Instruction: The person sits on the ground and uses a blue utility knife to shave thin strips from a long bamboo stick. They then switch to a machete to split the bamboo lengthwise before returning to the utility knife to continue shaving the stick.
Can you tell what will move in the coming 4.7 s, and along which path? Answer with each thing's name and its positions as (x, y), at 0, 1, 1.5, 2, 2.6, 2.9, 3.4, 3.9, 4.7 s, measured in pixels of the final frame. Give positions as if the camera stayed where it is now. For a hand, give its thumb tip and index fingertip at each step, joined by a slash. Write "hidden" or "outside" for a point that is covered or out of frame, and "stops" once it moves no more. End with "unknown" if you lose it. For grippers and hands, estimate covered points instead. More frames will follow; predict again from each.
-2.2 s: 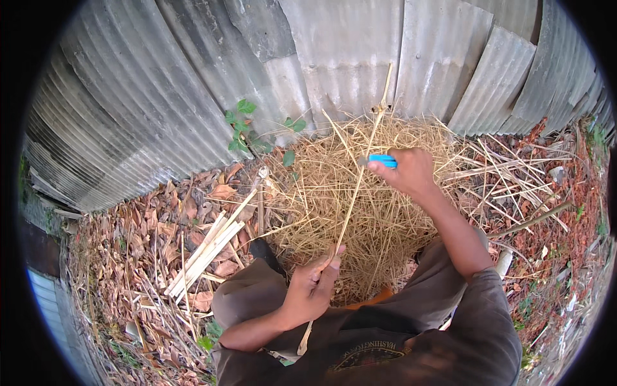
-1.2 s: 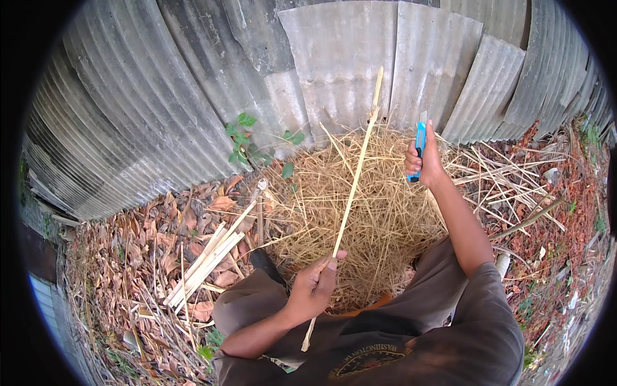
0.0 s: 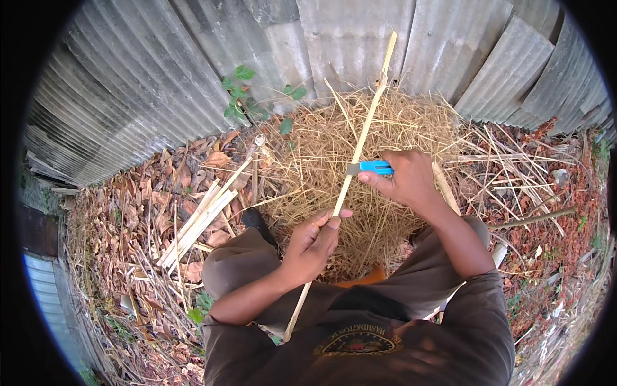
long thin bamboo stick: (349, 179) (382, 172) (338, 157) (344, 158) (350, 163) (350, 168) (385, 173) (352, 181) (343, 177)
blue utility knife: (376, 168) (418, 115) (356, 191) (360, 174) (370, 152) (374, 139) (418, 125) (375, 138) (363, 171)
left hand: (336, 222)/(349, 212) (347, 238)/(364, 230) (324, 221)/(339, 209) (327, 231)/(341, 219) (333, 238)/(345, 222) (338, 249)/(350, 233) (337, 265)/(351, 253) (339, 223)/(354, 220) (333, 228)/(345, 218)
right hand: (357, 184)/(391, 179) (398, 103)/(396, 120) (343, 204)/(373, 184) (342, 189)/(380, 179) (353, 167)/(386, 155) (366, 139)/(396, 139) (405, 111)/(398, 133) (356, 144)/(361, 162) (346, 188)/(382, 172)

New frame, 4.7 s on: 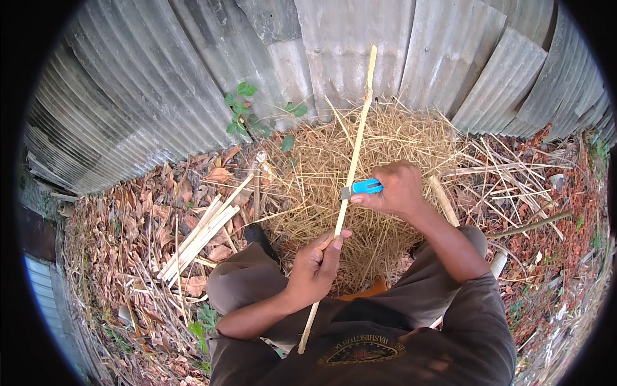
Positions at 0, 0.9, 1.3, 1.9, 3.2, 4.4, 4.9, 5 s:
long thin bamboo stick: (347, 193) (353, 198) (353, 199) (357, 207) (333, 217) (334, 215) (328, 219) (327, 219)
blue utility knife: (366, 187) (397, 142) (409, 125) (398, 148) (360, 182) (359, 204) (352, 184) (350, 183)
left hand: (338, 242)/(349, 233) (341, 242)/(353, 232) (339, 242)/(351, 235) (345, 245)/(353, 235) (333, 235)/(343, 235) (333, 232)/(341, 217) stops
right hand: (350, 204)/(384, 188) (386, 129)/(403, 155) (397, 133)/(403, 146) (381, 150)/(385, 157) (347, 194)/(379, 179) (343, 221)/(369, 204) (337, 201)/(366, 185) (337, 196)/(366, 183)

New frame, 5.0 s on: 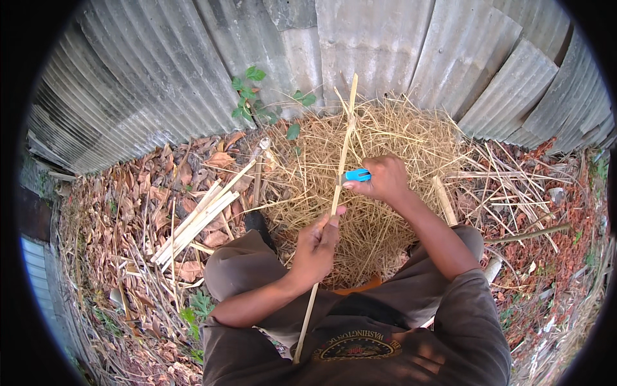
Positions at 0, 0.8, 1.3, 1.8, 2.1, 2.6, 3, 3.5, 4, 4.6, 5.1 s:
long thin bamboo stick: (334, 210) (341, 213) (338, 215) (334, 217) (339, 220) (319, 205) (346, 210) (330, 207) (330, 214) (332, 217) (344, 210)
blue utility knife: (358, 176) (378, 161) (367, 187) (364, 184) (381, 151) (410, 146) (370, 167) (355, 199) (356, 187) (368, 164) (378, 168)
left hand: (336, 222)/(344, 210) (343, 215)/(354, 209) (332, 216)/(343, 229) (330, 219)/(340, 231) (333, 224)/(342, 239) (315, 221)/(326, 232) (333, 233)/(342, 245) (327, 219)/(335, 230) (329, 221)/(337, 233) (332, 220)/(339, 230) (345, 224)/(355, 231)
right hand: (344, 188)/(373, 177) (373, 135)/(387, 170) (354, 193)/(378, 191) (349, 195)/(380, 185) (367, 156)/(394, 158) (398, 141)/(408, 161) (346, 186)/(370, 181) (340, 208)/(373, 197) (342, 200)/(374, 184) (363, 143)/(376, 176) (357, 168)/(354, 177)

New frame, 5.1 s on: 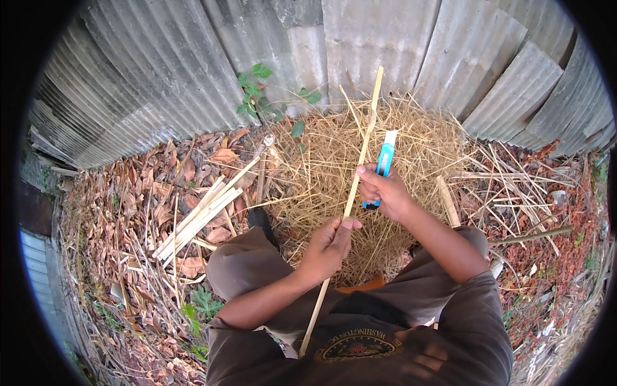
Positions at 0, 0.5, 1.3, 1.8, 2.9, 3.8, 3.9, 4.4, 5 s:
long thin bamboo stick: (348, 208) (331, 190) (339, 205) (352, 214) (341, 196) (343, 205) (349, 206) (346, 209) (344, 198)
blue utility knife: (383, 166) (373, 177) (369, 172) (395, 145) (358, 201) (367, 178) (382, 156) (373, 168) (398, 168)
left hand: (349, 222)/(359, 230) (327, 213)/(343, 216) (329, 215)/(345, 231) (338, 237)/(351, 254) (336, 235)/(343, 235) (337, 243)/(343, 242) (338, 245)/(345, 245) (339, 250)/(345, 252) (332, 229)/(347, 233)
right hand: (361, 166)/(359, 175) (360, 180)/(373, 193) (350, 190)/(383, 181) (381, 147)/(405, 155) (345, 211)/(381, 196) (355, 181)/(386, 180) (360, 170)/(390, 173) (365, 169)/(394, 172) (400, 162)/(418, 181)

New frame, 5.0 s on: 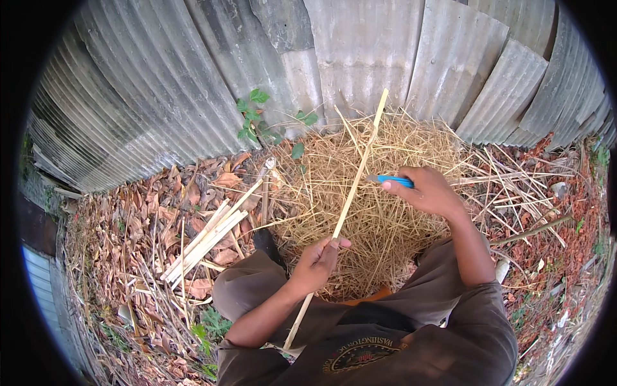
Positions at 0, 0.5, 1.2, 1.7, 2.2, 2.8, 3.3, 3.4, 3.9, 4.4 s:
long thin bamboo stick: (344, 212) (354, 211) (278, 182) (255, 174) (293, 170) (315, 159) (307, 160) (309, 155) (345, 153) (342, 154)
blue utility knife: (393, 180) (438, 279) hidden hidden hidden hidden hidden hidden hidden hidden
dark-bladed machete: hidden hidden (447, 308) (448, 308) (488, 279) (403, 176) (389, 184) (382, 193) (387, 201) (367, 229)
left hand: (335, 241)/(349, 245) (334, 234)/(350, 225) (286, 171)/(301, 190) (250, 157)/(263, 172) (289, 156)/(295, 166) (318, 149)/(323, 147) (312, 146)/(319, 140) (314, 145)/(323, 138) (348, 146)/(356, 146) (331, 109)/(349, 130)
right hand: (394, 175)/(414, 191) (437, 279)/(436, 284) (435, 330)/(450, 325) (439, 329)/(444, 331) (477, 307)/(480, 304) (397, 236)/(400, 244) (377, 239)/(384, 252) (376, 243)/(383, 257) (374, 252)/(379, 265) (366, 266)/(369, 275)

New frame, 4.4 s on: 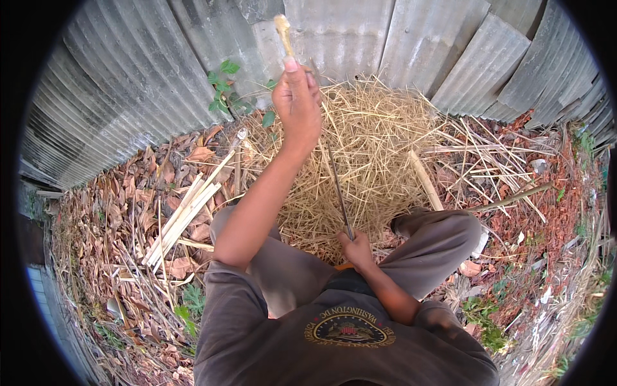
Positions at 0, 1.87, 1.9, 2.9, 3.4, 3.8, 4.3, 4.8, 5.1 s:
long thin bamboo stick: (305, 106) (319, 111) (321, 113) (290, 109) (302, 113) (296, 112) (309, 121) (288, 125) (279, 123)
dark-bladed machete: (339, 193) (345, 180) (346, 180) (366, 171) (345, 193) (344, 193) (356, 171) (323, 195) (316, 192)
left hand: (293, 63)/(313, 84) (308, 65)/(321, 94) (310, 68)/(323, 96) (271, 77)/(289, 102) (287, 87)/(301, 110) (285, 88)/(301, 110) (300, 87)/(304, 118) (263, 98)/(280, 124) (254, 100)/(272, 126)
right hand: (340, 231)/(344, 240) (343, 208)/(349, 221) (343, 208)/(349, 220) (343, 226)/(347, 235) (341, 225)/(345, 231) (345, 230)/(349, 235) (346, 223)/(354, 232) (325, 228)/(329, 236) (325, 229)/(331, 236)

